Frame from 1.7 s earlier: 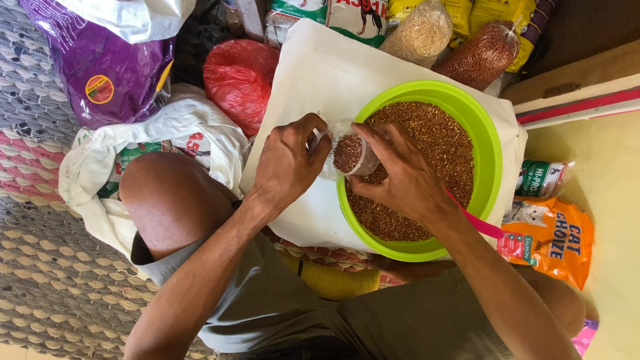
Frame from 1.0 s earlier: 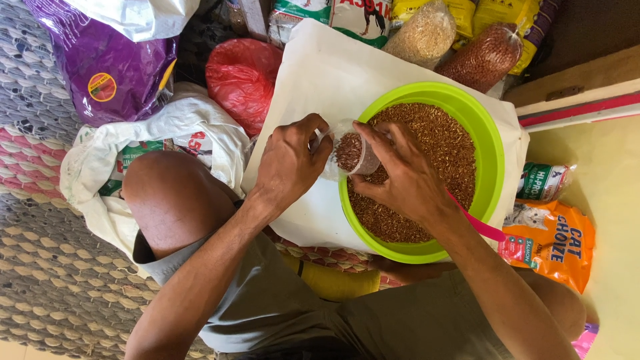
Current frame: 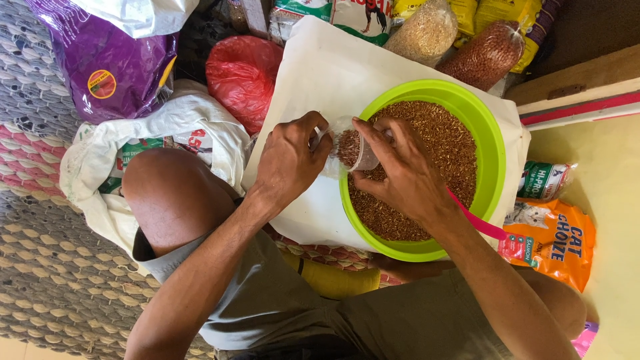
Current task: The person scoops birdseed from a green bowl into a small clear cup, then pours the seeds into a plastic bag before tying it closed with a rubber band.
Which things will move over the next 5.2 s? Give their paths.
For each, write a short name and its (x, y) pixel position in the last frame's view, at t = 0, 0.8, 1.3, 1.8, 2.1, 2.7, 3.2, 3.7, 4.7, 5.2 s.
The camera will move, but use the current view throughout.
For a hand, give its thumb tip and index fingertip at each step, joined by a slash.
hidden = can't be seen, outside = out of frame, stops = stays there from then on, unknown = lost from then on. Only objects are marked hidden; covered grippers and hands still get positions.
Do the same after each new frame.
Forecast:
small clear plastic cup: (360, 149) (359, 148) (359, 147) (360, 146) (358, 148) (353, 147) (380, 137) (399, 161) (396, 170) (392, 177)
pink plastic scoop: (461, 206) (461, 206) (461, 206) (461, 206) (461, 206) (461, 206) (461, 206) (461, 206) (448, 181) (476, 176)
left hand: (322, 138)/(325, 135) (321, 139)/(324, 136) (320, 139)/(323, 134) (321, 137)/(322, 133) (321, 137)/(322, 133) (320, 138)/(321, 133) (323, 136)/(315, 129) (406, 207)/(394, 125) (402, 198)/(396, 145) (393, 206)/(395, 154)
right hand: (354, 170)/(357, 117) (358, 168)/(354, 118) (359, 167)/(352, 117) (361, 163)/(349, 118) (360, 162)/(342, 120) (360, 162)/(332, 137) (376, 158)/(378, 111) (384, 192)/(423, 137) (434, 196)/(431, 197) (458, 202)/(462, 201)

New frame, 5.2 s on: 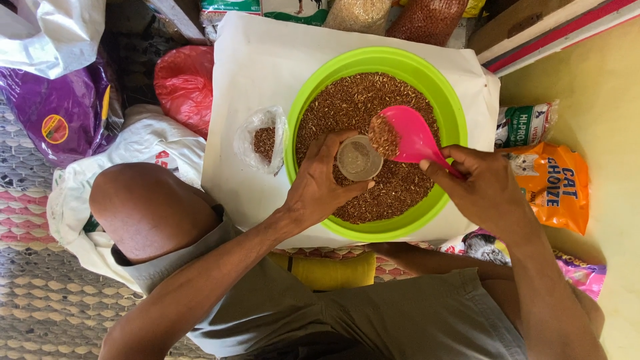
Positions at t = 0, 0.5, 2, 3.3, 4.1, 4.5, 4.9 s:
pink plastic scoop: (418, 142) (404, 153) (405, 155) (417, 151) (409, 152) (409, 146) (399, 160)
right hand: (430, 170)/(436, 167) (420, 178)/(431, 169) (421, 182)/(431, 174) (429, 172)/(436, 174) (425, 179)/(437, 170) (428, 165)/(442, 157) (413, 176)/(416, 175)

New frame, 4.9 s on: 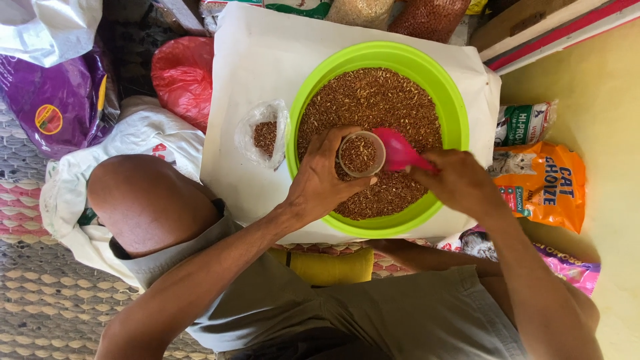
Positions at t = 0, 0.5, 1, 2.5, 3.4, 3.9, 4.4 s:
pink plastic scoop: (402, 153) (418, 136) (411, 145) (428, 133) (411, 134) (405, 148) (403, 151)
right hand: (416, 169)/(418, 168) (432, 165)/(439, 161) (426, 174)/(438, 167) (445, 162)/(457, 170) (425, 162)/(438, 154) (423, 171)/(436, 162) (417, 168)/(428, 169)

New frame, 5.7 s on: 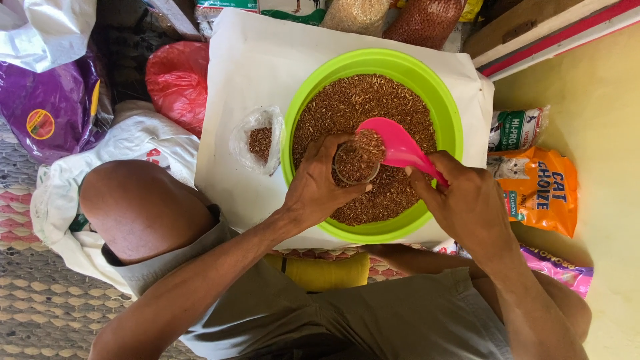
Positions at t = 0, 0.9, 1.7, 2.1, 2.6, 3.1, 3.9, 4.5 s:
pink plastic scoop: (401, 148) (398, 152) (419, 140) (413, 147) (394, 160) (404, 143) (423, 144) (401, 148)
right hand: (412, 183)/(426, 179) (419, 170)/(431, 161) (434, 168)/(443, 165) (428, 176)/(441, 168) (409, 186)/(423, 180) (424, 165)/(437, 157) (435, 174)/(444, 167) (422, 171)/(436, 161)

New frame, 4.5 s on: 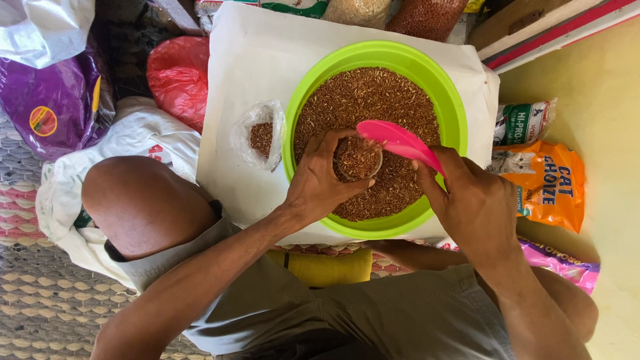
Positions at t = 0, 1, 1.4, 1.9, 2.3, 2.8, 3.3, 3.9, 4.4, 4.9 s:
pink plastic scoop: (403, 143) (382, 161) (376, 164) (378, 154) (375, 163) (387, 151) (376, 162) (392, 141) (383, 158) (385, 146)
left hand: (367, 187)/(355, 133) (367, 180)/(348, 122) (368, 179)/(348, 119) (369, 180)/(348, 116) (370, 179)/(348, 116) (370, 179)/(349, 116) (371, 177)/(348, 112) stops
right hand: (424, 167)/(439, 156) (405, 184)/(419, 177) (404, 188)/(416, 178) (404, 176)/(412, 171) (402, 184)/(412, 178) (412, 179)/(419, 177) (402, 182)/(402, 188) (418, 170)/(418, 160) (411, 183)/(412, 180) (417, 175)/(421, 158)

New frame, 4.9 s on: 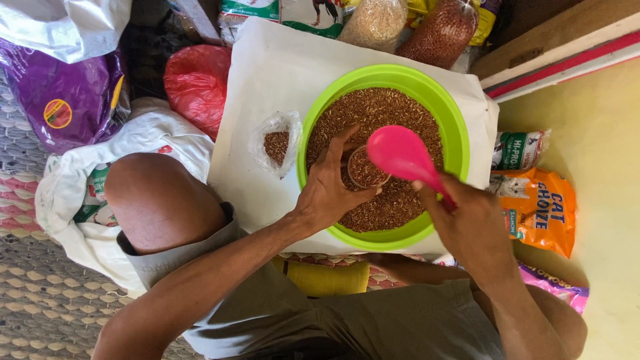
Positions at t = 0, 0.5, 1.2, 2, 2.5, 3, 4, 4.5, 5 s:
small clear plastic cup: (368, 167) (369, 166) (372, 170) (370, 152) (349, 146) (342, 138) (329, 138) (324, 139) (323, 141)
pink plastic scoop: (407, 160) (430, 152) (376, 172) (376, 172) (376, 172) (376, 172) hidden hidden hidden
small clear plastic bag: (277, 145) (277, 145) (277, 145) (293, 137) (299, 136) (301, 135) (292, 141) stops
left hand: (377, 193)/(358, 125) (378, 188)/(358, 122) (385, 196)/(356, 122) (308, 141)/(283, 118) (326, 143)/(293, 114) (322, 132)/(297, 112) (297, 119)/(297, 114) stops
right hand: (423, 190)/(427, 174) (441, 181)/(447, 175) (379, 203)/(383, 138) (358, 179)/(371, 124) (344, 173)/(353, 116) (339, 170)/(345, 112) (328, 168)/(326, 108) (323, 170)/(320, 110) (322, 169)/(318, 109)

